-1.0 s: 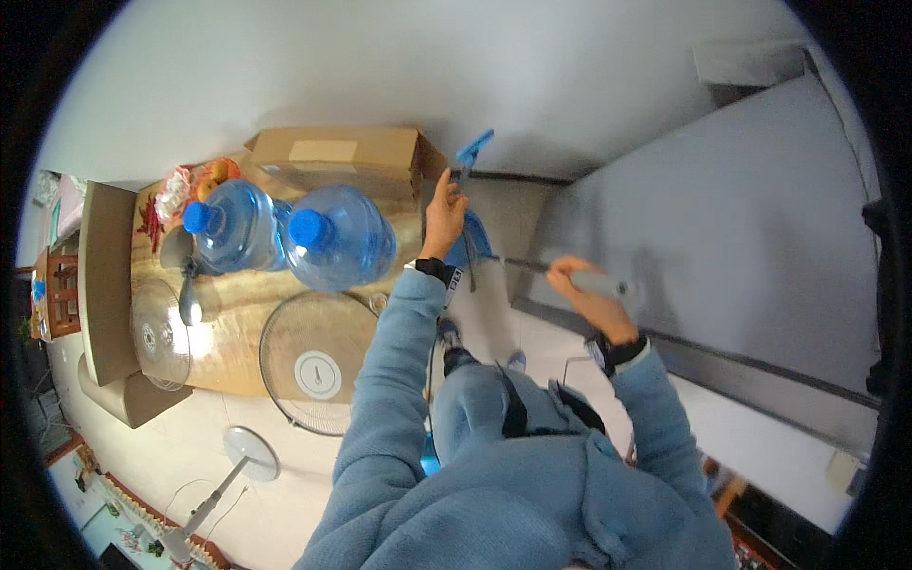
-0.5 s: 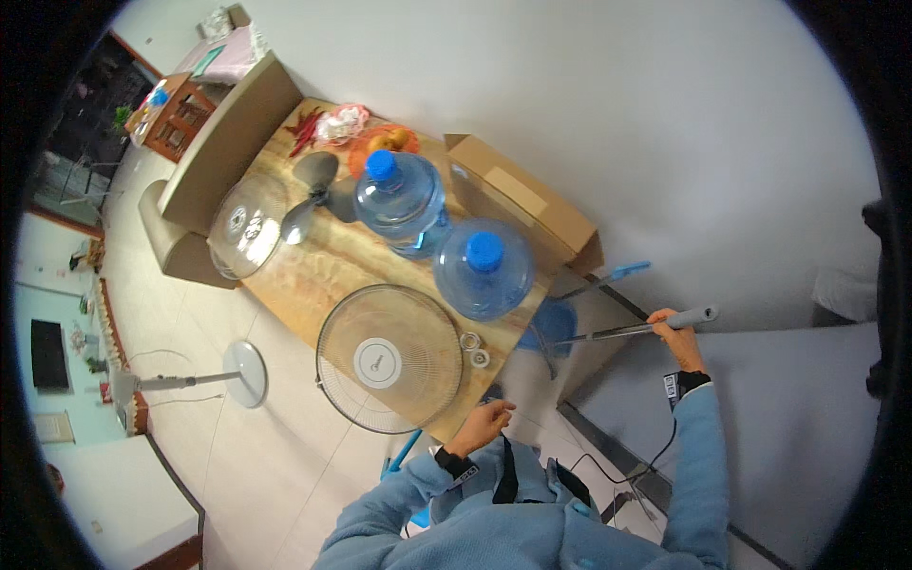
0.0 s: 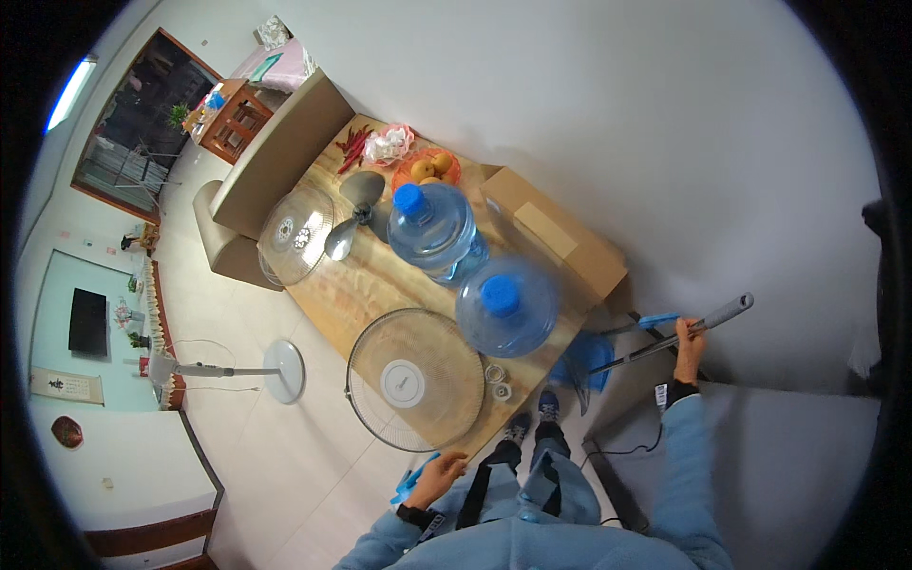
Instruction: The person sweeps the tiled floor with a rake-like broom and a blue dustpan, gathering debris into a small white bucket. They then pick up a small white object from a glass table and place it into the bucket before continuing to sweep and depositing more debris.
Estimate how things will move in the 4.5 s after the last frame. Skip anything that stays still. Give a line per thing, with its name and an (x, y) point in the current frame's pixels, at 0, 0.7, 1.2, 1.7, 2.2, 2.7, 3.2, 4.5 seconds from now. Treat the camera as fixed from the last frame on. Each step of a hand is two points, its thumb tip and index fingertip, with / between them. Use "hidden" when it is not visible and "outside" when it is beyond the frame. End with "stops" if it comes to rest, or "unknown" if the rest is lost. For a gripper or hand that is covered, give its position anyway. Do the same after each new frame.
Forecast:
broom with metal handle: (658, 346) (671, 314) (668, 309) (657, 298) stops
small blue plastic chair: (409, 483) (409, 483) (409, 483) (409, 483) (409, 483) (409, 483) (409, 483) (495, 502)
left hand: (461, 463)/(465, 458) (459, 458)/(461, 456) (466, 457)/(468, 455) (474, 452)/(477, 452) (424, 481)/(431, 492) outside outside outside
right hand: (685, 321)/(682, 322) (688, 284)/(690, 289) (661, 306)/(670, 305) (669, 306)/(675, 299) (632, 390)/(629, 389) (550, 399)/(550, 402) (504, 469)/(507, 467) (554, 493)/(563, 485)

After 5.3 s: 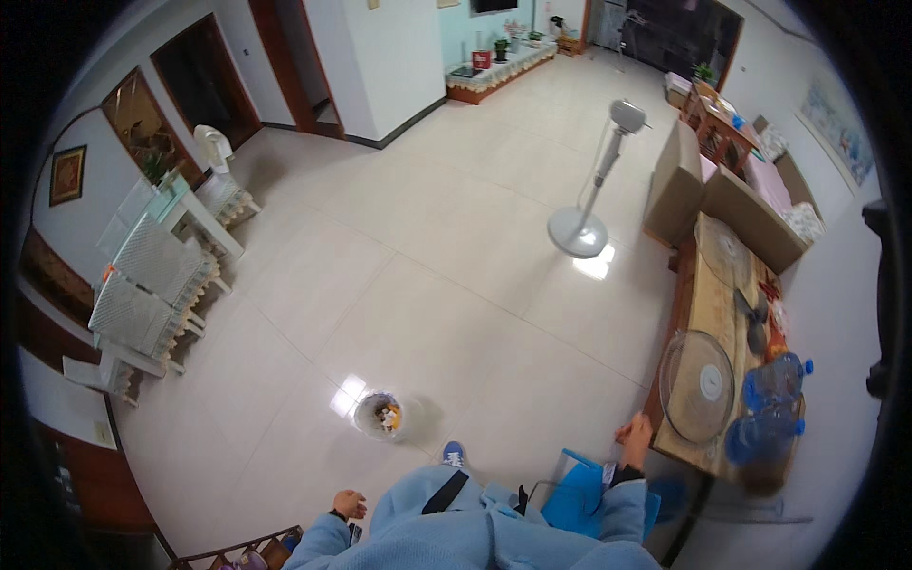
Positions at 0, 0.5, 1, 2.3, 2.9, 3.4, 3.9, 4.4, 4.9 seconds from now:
left hand: (360, 496)/(362, 499) (242, 320)/(250, 316) (517, 181)/(532, 160) (425, 201)/(429, 194) (322, 203)/(320, 195) (248, 135)/(231, 125) (283, 167)/(285, 170) (254, 191)/(258, 198) (274, 120)/(270, 127)

